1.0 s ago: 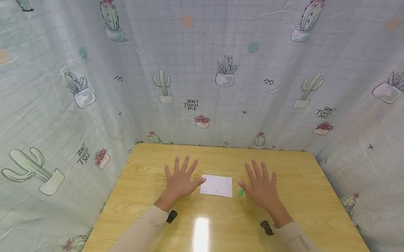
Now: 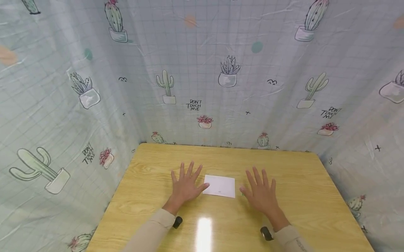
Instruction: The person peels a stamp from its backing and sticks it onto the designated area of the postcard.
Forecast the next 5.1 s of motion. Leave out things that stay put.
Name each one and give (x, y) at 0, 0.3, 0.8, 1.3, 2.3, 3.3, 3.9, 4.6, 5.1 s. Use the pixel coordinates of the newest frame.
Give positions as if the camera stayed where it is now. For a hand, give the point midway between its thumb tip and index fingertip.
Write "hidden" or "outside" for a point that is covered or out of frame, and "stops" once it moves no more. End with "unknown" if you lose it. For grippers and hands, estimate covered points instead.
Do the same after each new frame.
small green postage stamp: (241, 195) (241, 195) (241, 195) (241, 195) (244, 193) (243, 192) hidden hidden (247, 183)
right hand: (243, 180) (243, 182) (243, 185) (243, 187) (242, 195) (242, 193) (242, 190) (246, 188) (245, 180)

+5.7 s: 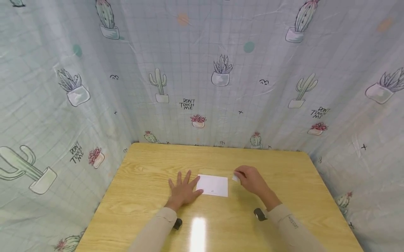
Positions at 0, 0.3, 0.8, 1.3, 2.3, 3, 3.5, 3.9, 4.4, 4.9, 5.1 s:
small green postage stamp: (236, 178) (232, 176) (228, 174) (225, 175) (222, 175) (222, 175) (221, 174) (221, 176) stops
right hand: (234, 174) (230, 173) (225, 171) (222, 172) (218, 173) (218, 172) (217, 172) stops

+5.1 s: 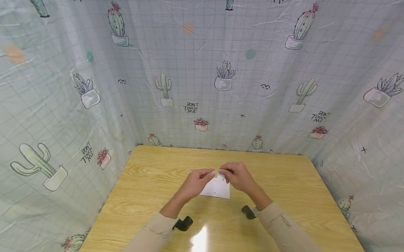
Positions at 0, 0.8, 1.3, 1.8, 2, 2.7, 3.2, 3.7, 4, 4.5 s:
left hand: (214, 172) (217, 176) (216, 176) (216, 175) (216, 175) (217, 174) (215, 176) (217, 177) stops

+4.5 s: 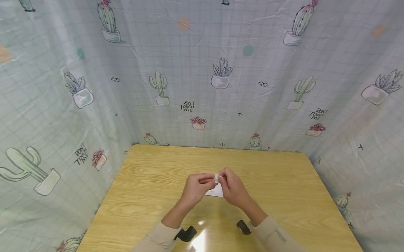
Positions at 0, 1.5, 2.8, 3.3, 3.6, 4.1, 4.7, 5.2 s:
small green postage stamp: (217, 178) (220, 180) (221, 180) (221, 182) (224, 182) (229, 183) (227, 180) (227, 180)
small white stamp backing paper: (218, 176) (232, 175) (263, 177) (253, 190) hidden hidden hidden hidden
left hand: (215, 179) (217, 181) (217, 181) (218, 182) (221, 183) (225, 186) (223, 182) (224, 181)
right hand: (219, 179) (234, 175) (264, 177) (258, 181) (242, 183) (230, 181) stops

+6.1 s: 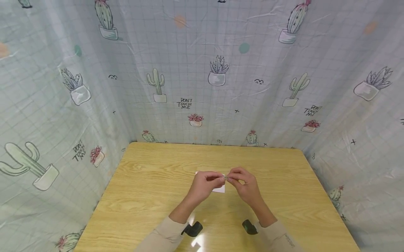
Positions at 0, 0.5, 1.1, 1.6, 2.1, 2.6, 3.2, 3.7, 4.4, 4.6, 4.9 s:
small green postage stamp: (225, 177) (224, 180) (222, 179) (224, 179) (227, 180) (230, 181) (233, 180) (233, 179) (227, 175) stops
left hand: (224, 179) (221, 178) (219, 178) (216, 176) (207, 174) (203, 176) unknown

